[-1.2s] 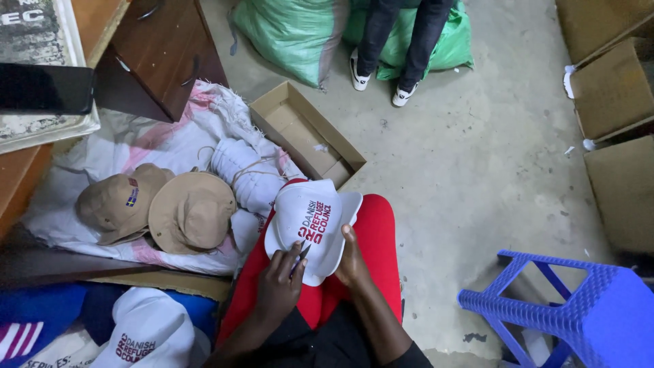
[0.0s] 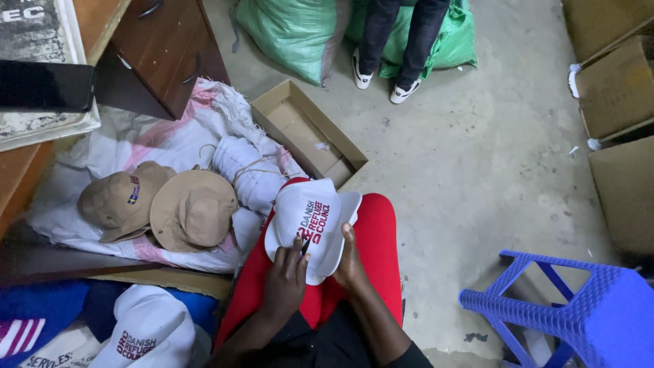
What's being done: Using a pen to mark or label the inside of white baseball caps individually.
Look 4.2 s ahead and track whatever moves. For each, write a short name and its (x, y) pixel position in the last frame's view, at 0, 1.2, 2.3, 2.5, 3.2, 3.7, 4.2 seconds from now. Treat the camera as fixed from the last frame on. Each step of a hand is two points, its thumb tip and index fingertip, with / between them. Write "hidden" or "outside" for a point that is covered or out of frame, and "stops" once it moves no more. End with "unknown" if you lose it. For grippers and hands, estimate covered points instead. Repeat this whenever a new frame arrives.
purple pen-like tool: (304, 248) (287, 235) (294, 232) (288, 229) (283, 242) (280, 242) (287, 242)
left hand: (307, 259)/(300, 238) (286, 243)/(300, 234) (293, 238)/(302, 235) (291, 238)/(301, 232) (291, 253)/(293, 233) (292, 252)/(292, 233) (296, 250)/(293, 233)
right hand: (345, 227)/(320, 209) (356, 204)/(336, 200) (357, 204)/(332, 200) (357, 204)/(325, 200) (340, 245)/(311, 222) (337, 251)/(312, 224) (338, 251)/(311, 224)

